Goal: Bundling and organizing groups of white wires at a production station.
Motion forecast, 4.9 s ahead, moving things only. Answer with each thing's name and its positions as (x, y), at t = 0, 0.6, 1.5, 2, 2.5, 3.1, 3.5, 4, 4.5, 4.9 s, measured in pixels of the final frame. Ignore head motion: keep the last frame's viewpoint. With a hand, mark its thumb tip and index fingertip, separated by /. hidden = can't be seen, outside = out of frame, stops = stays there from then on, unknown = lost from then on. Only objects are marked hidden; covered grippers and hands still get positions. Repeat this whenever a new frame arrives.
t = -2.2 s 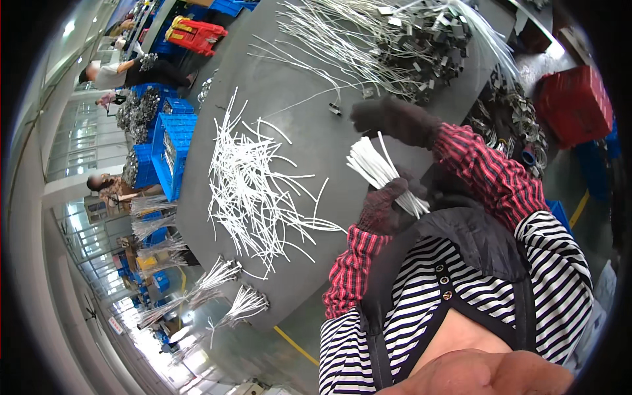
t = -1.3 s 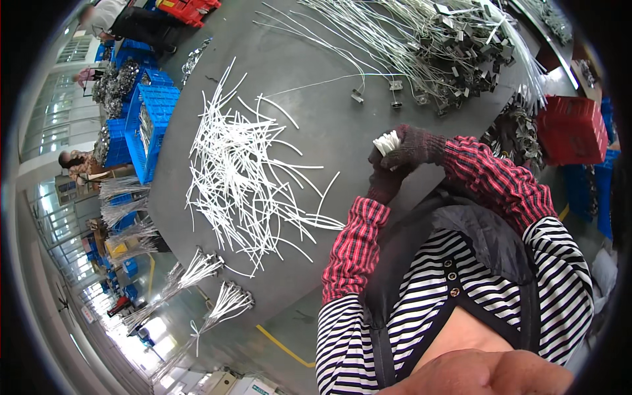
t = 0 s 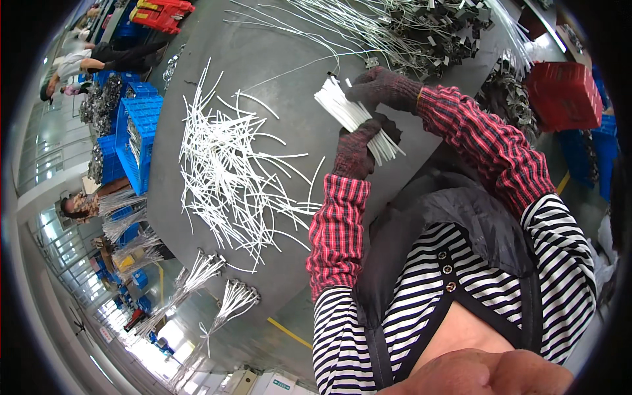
bundle of short white sleeves: (355, 118) (340, 124) (368, 135) (370, 166) (349, 163) (371, 163) (359, 154) (338, 154) (347, 158) (367, 152)
thin white wire with metal clip: (294, 69) (294, 69) (294, 69) (294, 69) (316, 68) (319, 66) hidden hidden hidden hidden
white wire with metal clip: hidden hidden hidden hidden hidden hidden hidden hidden (390, 43) (433, 63)
left hand: (376, 124)/(376, 110) (348, 114)/(358, 108) (400, 161)/(405, 153) (399, 208)/(399, 183) (389, 199)/(388, 180) (397, 196)/(397, 181) (389, 184)/(390, 174) (364, 165)/(369, 162) (375, 166)/(377, 164) (388, 152)/(392, 151)
right hand: (350, 95)/(355, 101) (385, 72)/(367, 83) (364, 159)/(355, 147) (347, 112)/(345, 95) (370, 105)/(371, 88) (408, 62)/(408, 58) (407, 61)/(409, 58) (448, 50)/(450, 41) (445, 70)/(444, 61) (474, 112)/(474, 101)

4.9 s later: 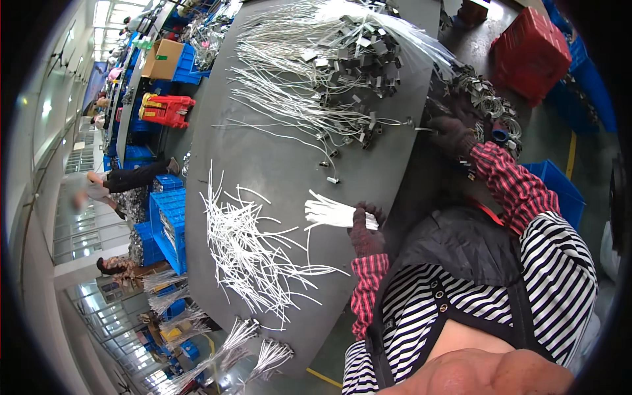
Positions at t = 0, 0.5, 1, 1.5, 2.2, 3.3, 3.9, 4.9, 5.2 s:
bundle of short white sleeves: (340, 214) (346, 139) (344, 139) (358, 156) (330, 187) (346, 170) (319, 182) (313, 190) (309, 204)
white wire with metal clip: (365, 118) (364, 111) (381, 144) (456, 163) (423, 181) (277, 193) stops
white wire with metal clip: hidden hidden hidden hidden hidden (348, 150) (436, 175) (279, 181) (279, 179)
left hand: (357, 209)/(363, 206) (375, 149)/(370, 140) (370, 128)/(376, 133) (377, 143)/(384, 143) (346, 174)/(356, 171) (367, 164)/(375, 164) (333, 163)/(342, 161) (344, 192)/(347, 195) (336, 196)/(338, 193)
right hand: (433, 138)/(430, 127) (408, 155)/(401, 150) (411, 181)/(405, 172) (540, 196)/(536, 191) (514, 194)/(509, 187) (402, 195)/(399, 191) (530, 192)/(527, 187) (361, 183)/(351, 164) (382, 156)/(372, 146)

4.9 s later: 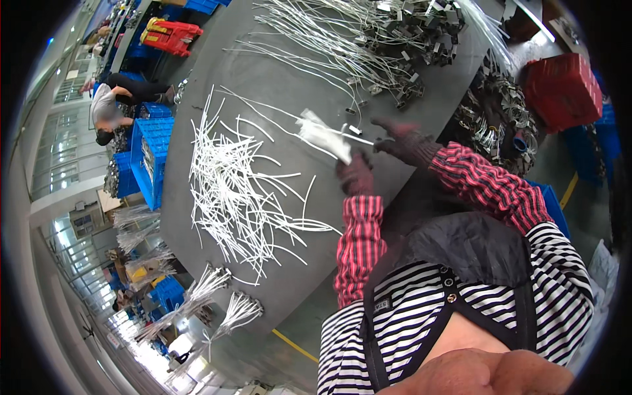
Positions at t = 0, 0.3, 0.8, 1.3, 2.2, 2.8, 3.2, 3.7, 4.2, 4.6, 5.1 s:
bundle of short white sleeves: (326, 138) (320, 151) (371, 122) (354, 126) (347, 139) (336, 134) (362, 114) (335, 125) (344, 134) (338, 140) (303, 160)
white wire with metal clip: hidden (353, 75) (406, 116) (474, 168) (304, 118) (306, 112) (306, 112) hidden hidden hidden hidden
white wire with metal clip: hidden hidden hidden hidden hidden (368, 67) (420, 137) (466, 158) (416, 154) (285, 115) (295, 115)
left hand: (361, 148)/(362, 152) (352, 149)/(354, 147) (398, 113)/(404, 121) (375, 115)/(383, 115) (381, 138)/(384, 138) (368, 133)/(371, 137) (388, 111)/(399, 114) (357, 112)/(365, 109) (369, 128)/(380, 128) (371, 141)/(376, 144) (330, 155)/(334, 152)
right hand: (385, 143)/(378, 120) (407, 123)/(400, 110) (454, 193)/(451, 182) (539, 221)/(538, 214) (394, 150)/(393, 128) (408, 118)/(403, 113) (485, 183)/(481, 174) (539, 209)/(537, 200) (491, 175)/(484, 156) (381, 152)/(373, 133) (368, 133)/(365, 122)

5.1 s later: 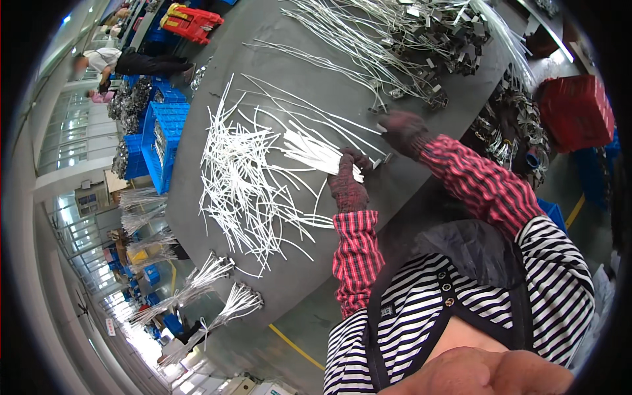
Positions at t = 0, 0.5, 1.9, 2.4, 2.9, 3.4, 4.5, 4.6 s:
bundle of short white sleeves: (320, 155) (339, 137) (353, 127) (333, 137) (381, 121) (345, 124) (350, 135) (345, 134)
white wire with metal clip: (331, 67) (363, 126) (307, 104) (320, 111) (320, 111) hidden hidden hidden
white wire with metal clip: hidden hidden hidden (356, 76) (423, 137) (472, 160) (310, 109) (307, 110)
left hand: (349, 153)/(352, 150) (366, 127)/(376, 130) (382, 138)/(388, 139) (364, 136)/(369, 139) (405, 119)/(414, 123) (366, 110)/(376, 109) (381, 137)/(392, 140) (382, 137)/(391, 139)
right hand: (387, 134)/(385, 123) (446, 195)/(440, 186) (400, 141)/(397, 121) (408, 137)/(402, 131) (487, 186)/(485, 177) (544, 218)/(543, 213) (396, 152)/(391, 127) (394, 152)/(390, 128)

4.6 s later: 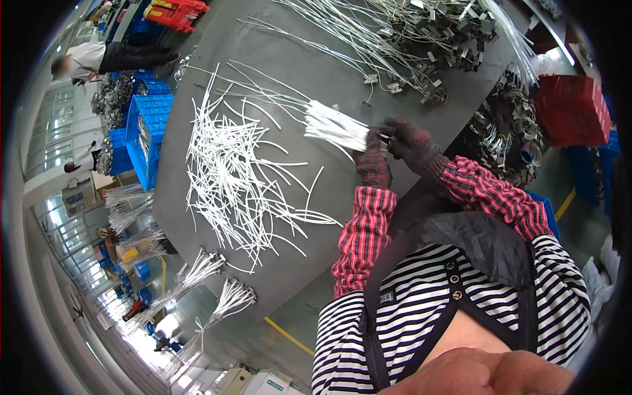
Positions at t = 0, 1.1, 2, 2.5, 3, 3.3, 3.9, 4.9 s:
bundle of short white sleeves: (339, 128) (333, 127) (319, 125) (360, 127) (320, 145) (377, 120) (358, 115) (358, 119)
white wire with metal clip: hidden (342, 96) (461, 159) (324, 103) (317, 100) hidden hidden hidden
white wire with metal clip: hidden hidden hidden hidden (378, 54) (412, 80) (486, 169) (329, 94)
left hand: (378, 132)/(387, 134) (359, 121)/(373, 123) (344, 113)/(351, 113) (396, 131)/(405, 131) (346, 140)/(353, 141) (399, 119)/(411, 120) (378, 103)/(389, 103) (390, 126)/(397, 127)
right hand: (390, 147)/(386, 122) (410, 169)/(405, 166) (538, 208)/(535, 200) (429, 158)/(421, 132) (428, 95)/(424, 85) (441, 139)/(439, 134) (532, 218)/(531, 214) (403, 137)/(403, 118)

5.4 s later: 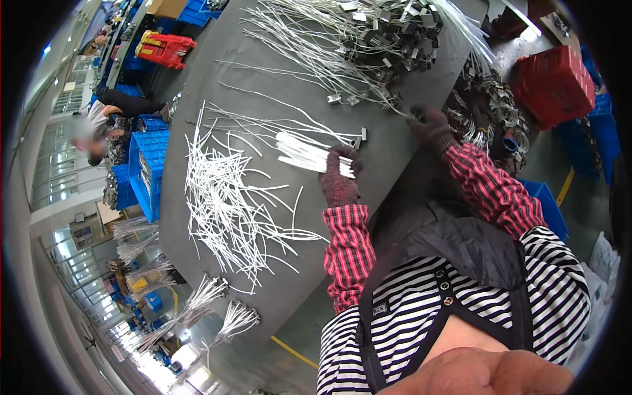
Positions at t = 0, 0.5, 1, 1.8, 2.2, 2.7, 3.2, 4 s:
bundle of short white sleeves: (312, 156) (359, 127) (335, 129) (326, 127) (320, 153) (359, 127) (345, 132) (322, 134)
white wire with metal clip: (351, 84) (386, 126) (451, 172) (293, 104) (301, 90) stops
white wire with metal clip: hidden hidden hidden hidden (341, 94) (406, 143) (460, 174) (302, 104)
left hand: (334, 150)/(344, 153) (385, 123)/(395, 127) (353, 118)/(367, 117) (352, 142)/(352, 145) (350, 149)/(355, 152) (388, 122)/(396, 127) (367, 124)/(380, 123) (347, 149)/(339, 152)
right hand: (409, 119)/(414, 109) (452, 183)/(450, 178) (532, 222)/(530, 218) (368, 142)/(365, 125) (400, 143)/(400, 131) (478, 187)/(479, 182) (539, 222)/(539, 218) (387, 133)/(382, 106)

